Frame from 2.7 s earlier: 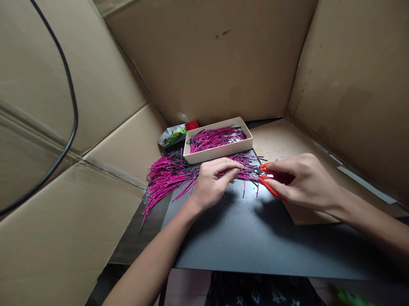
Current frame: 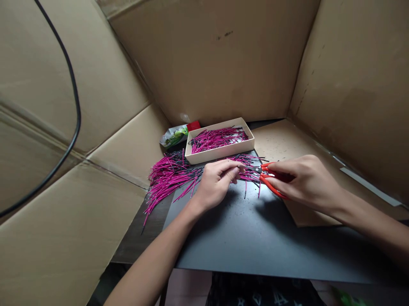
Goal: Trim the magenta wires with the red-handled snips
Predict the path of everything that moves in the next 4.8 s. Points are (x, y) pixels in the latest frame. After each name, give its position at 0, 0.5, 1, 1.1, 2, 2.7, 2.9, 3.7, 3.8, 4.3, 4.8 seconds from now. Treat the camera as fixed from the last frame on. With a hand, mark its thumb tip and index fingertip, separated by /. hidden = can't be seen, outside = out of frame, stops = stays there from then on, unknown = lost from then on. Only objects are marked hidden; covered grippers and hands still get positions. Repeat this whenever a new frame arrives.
magenta wire with dark tip: hidden hidden hidden hidden (235, 167) (243, 172) (243, 171) (239, 171) stops
left hand: (239, 169)/(246, 171) (195, 166)/(197, 168) (234, 173)/(232, 176) (234, 175)/(233, 177) (239, 170)/(238, 177) (244, 174)/(244, 183) (243, 175)/(247, 176) stops

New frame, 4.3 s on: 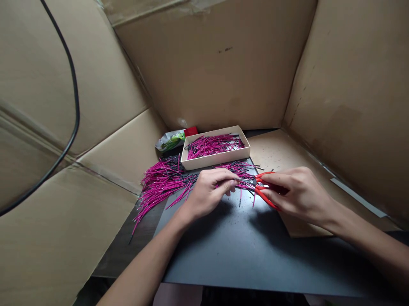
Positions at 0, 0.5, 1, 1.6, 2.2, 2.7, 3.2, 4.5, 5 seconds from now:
magenta wire with dark tip: (236, 180) (234, 180) (236, 179) (236, 178) (237, 178) (237, 179) (237, 179) (237, 179) (243, 186)
left hand: (238, 182)/(241, 185) (237, 182)/(244, 184) (238, 181)/(244, 184) (238, 181)/(241, 181) (238, 180)/(240, 182) (238, 180)/(240, 183) (238, 180)/(240, 183) (238, 180)/(242, 184) (244, 188)/(247, 190)

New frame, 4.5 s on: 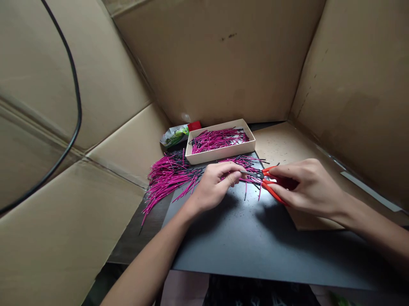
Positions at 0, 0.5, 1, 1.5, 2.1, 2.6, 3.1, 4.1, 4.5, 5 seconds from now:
red-handled snips: (267, 179) (273, 177) (280, 160) (263, 199) (259, 198) (267, 179) (272, 176) stops
magenta wire with dark tip: (242, 173) (248, 179) hidden hidden hidden hidden hidden hidden hidden hidden
left hand: (243, 173)/(247, 177) (249, 182)/(252, 183) (249, 186)/(251, 187) (253, 196)/(251, 205) (239, 184)/(236, 187) (220, 170)/(221, 168) (203, 169)/(204, 169) (210, 169)/(216, 172) (212, 168)/(215, 173) (219, 172)/(221, 179)
right hand: (270, 185)/(265, 181) (266, 179)/(268, 186) (274, 159)/(265, 163) (255, 199)/(240, 200) (248, 200)/(248, 203) (254, 181)/(251, 184) (260, 177)/(262, 182) (259, 179)/(263, 182) stops

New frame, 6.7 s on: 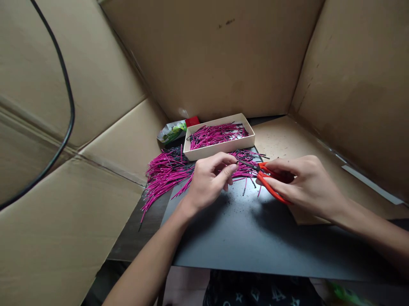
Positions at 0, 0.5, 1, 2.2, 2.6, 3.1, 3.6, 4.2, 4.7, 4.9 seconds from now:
magenta wire with dark tip: hidden hidden hidden hidden hidden (215, 164) (223, 159) (230, 167) (234, 170) (234, 170)
left hand: (237, 166)/(237, 168) (237, 167)/(237, 170) (212, 158)/(212, 161) (215, 181)/(216, 186) (214, 169)/(220, 169) (211, 166)/(216, 166) (223, 161)/(225, 160) (235, 167)/(235, 168) (238, 171)/(240, 174) (238, 171)/(241, 174)
right hand: (262, 178)/(264, 180) (263, 177)/(268, 183) (265, 176)/(269, 182) (266, 175)/(271, 181) (266, 175)/(271, 181) (265, 175)/(272, 183) (265, 175)/(271, 183) (262, 181)/(263, 184) (263, 183)/(260, 181) (263, 184)/(260, 182)

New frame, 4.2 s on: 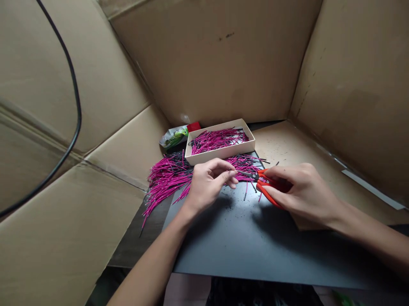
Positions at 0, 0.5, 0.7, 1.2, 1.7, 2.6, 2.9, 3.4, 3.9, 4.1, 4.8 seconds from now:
left hand: (236, 172)/(236, 173) (238, 176)/(241, 179) (239, 176)/(241, 179) (239, 177)/(243, 181) stops

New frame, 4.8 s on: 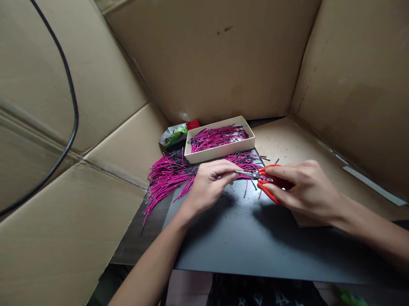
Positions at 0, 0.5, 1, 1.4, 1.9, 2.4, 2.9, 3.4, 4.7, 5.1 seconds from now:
left hand: (240, 173)/(245, 176) (239, 173)/(245, 175) (240, 173)/(245, 176) (240, 173)/(246, 175) (239, 173)/(246, 174) (240, 173)/(249, 172) (240, 174)/(250, 175) (199, 169)/(206, 170) (222, 158)/(223, 162) (229, 169)/(227, 157)

